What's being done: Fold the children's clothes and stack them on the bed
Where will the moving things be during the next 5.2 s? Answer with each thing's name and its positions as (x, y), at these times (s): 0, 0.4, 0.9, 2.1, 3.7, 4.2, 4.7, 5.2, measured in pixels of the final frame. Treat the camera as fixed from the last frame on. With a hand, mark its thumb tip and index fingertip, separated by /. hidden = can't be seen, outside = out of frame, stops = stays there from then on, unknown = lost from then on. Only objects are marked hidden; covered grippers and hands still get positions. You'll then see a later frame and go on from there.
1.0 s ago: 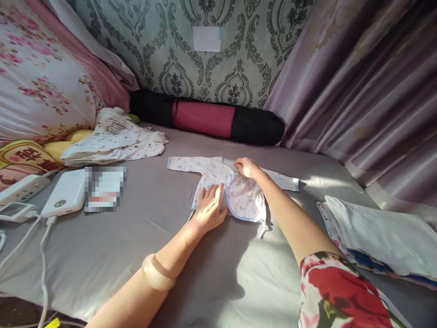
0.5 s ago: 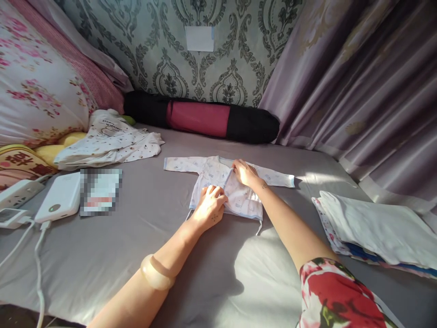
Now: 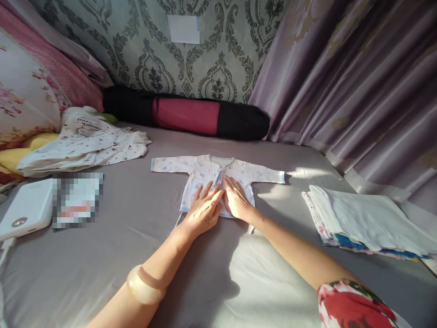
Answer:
left hand: (218, 204)/(224, 191) (220, 206)/(221, 192) (210, 190)/(211, 182) (183, 177)/(181, 178) (253, 180)/(247, 163) (237, 172)/(235, 160) (209, 175)/(208, 170) (206, 173)/(207, 168)
right hand: (225, 191)/(222, 178) (227, 172)/(227, 164) (225, 173)/(227, 165) (264, 200)/(254, 203) (276, 157)/(274, 155) (262, 160)/(258, 155) (247, 155)/(245, 156) (213, 166)/(219, 160)

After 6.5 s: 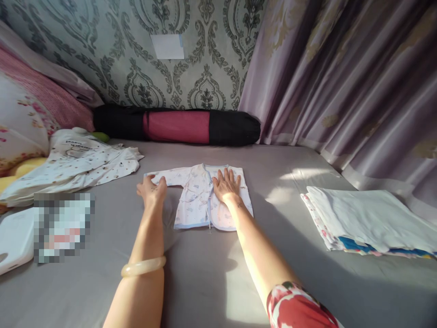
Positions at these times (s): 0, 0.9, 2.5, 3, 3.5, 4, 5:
left hand: (163, 178)/(156, 176) (153, 184)/(145, 185) (201, 164)/(202, 168) (192, 178)/(197, 170) (194, 180)/(199, 170) (209, 180)/(207, 171) (213, 177)/(208, 169)
right hand: (215, 176)/(219, 170) (233, 176)/(237, 167) (225, 169)/(217, 173) (223, 175)/(219, 176) (228, 176)/(230, 173) (213, 179)/(212, 171) (223, 175)/(225, 168)

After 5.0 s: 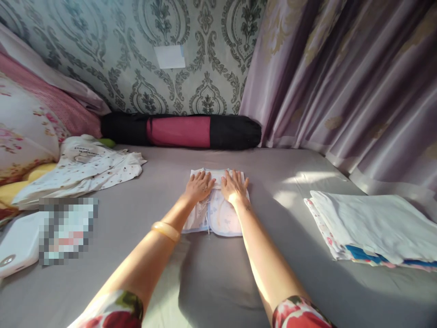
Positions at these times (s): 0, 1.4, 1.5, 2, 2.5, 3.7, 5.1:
white baby shirt with blue trim: (216, 200) (216, 200) (216, 200) (216, 206) (215, 203) (218, 182) (216, 183)
left hand: (214, 181)/(209, 173) (205, 218)/(203, 200) (203, 223)/(202, 204) (178, 236)/(186, 237) (177, 229)/(187, 224) (191, 172)/(192, 171) (212, 178)/(216, 178)
right hand: (224, 178)/(226, 172) (214, 217)/(215, 203) (219, 223)/(217, 209) (265, 241)/(251, 245) (250, 225)/(247, 232) (244, 175)/(243, 171) (220, 180)/(216, 174)

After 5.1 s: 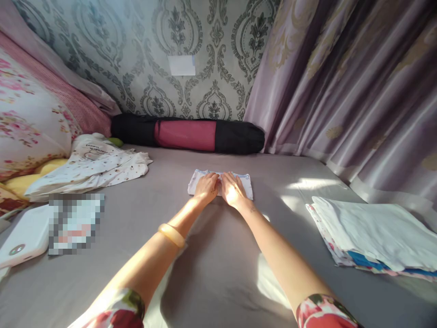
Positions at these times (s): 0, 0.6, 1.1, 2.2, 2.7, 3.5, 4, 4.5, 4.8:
left hand: (217, 180)/(220, 180) (213, 180)/(209, 173) (206, 177)/(204, 170) (216, 182)/(212, 175) (218, 184)/(217, 177) (194, 176)/(200, 172) (185, 175)/(191, 169) (182, 173)/(187, 167) (192, 171)/(199, 164)
right hand: (224, 182)/(221, 177) (227, 182)/(228, 175) (232, 180)/(237, 171) (226, 182)/(228, 176) unknown

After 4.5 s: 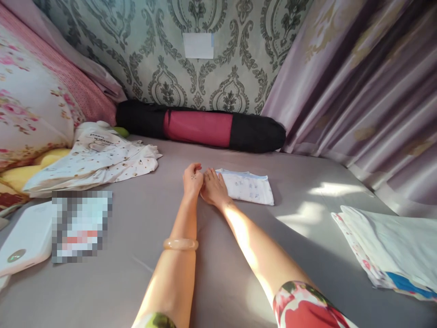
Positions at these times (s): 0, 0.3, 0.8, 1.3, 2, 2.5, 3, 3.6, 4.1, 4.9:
white baby shirt with blue trim: (237, 187) (240, 187) (237, 186) (238, 186) (235, 186) (239, 186) (250, 186) (247, 243) stops
left hand: (196, 172)/(201, 165) (208, 171)/(215, 162) (234, 183)/(232, 176) (229, 179)/(228, 176) (218, 174)/(218, 171) (216, 174)/(218, 171) unknown
right hand: (201, 183)/(204, 173) (220, 175)/(219, 166) (242, 186)/(240, 177) (251, 181)/(247, 178) (254, 182)/(250, 175) (262, 184)/(257, 177) (287, 184)/(279, 177) (299, 262)/(273, 256) (243, 235)/(239, 212) (247, 229)/(243, 209)

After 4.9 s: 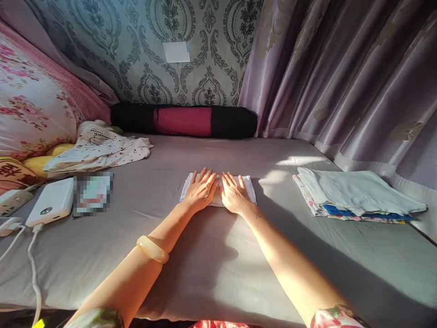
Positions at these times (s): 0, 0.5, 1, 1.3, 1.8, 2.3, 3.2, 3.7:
left hand: (216, 186)/(218, 176) (216, 186)/(216, 177) (213, 186)/(210, 176) (208, 186)/(204, 176) (195, 184)/(195, 173) (191, 182)/(191, 171) (177, 177)/(180, 169) (184, 175)/(186, 168)
right hand: (222, 187)/(220, 175) (224, 187)/(224, 175) (231, 185)/(234, 174) (237, 186)/(241, 177) (227, 184)/(228, 175) (212, 185)/(212, 176) (193, 183)/(195, 172) (191, 183)/(192, 171)

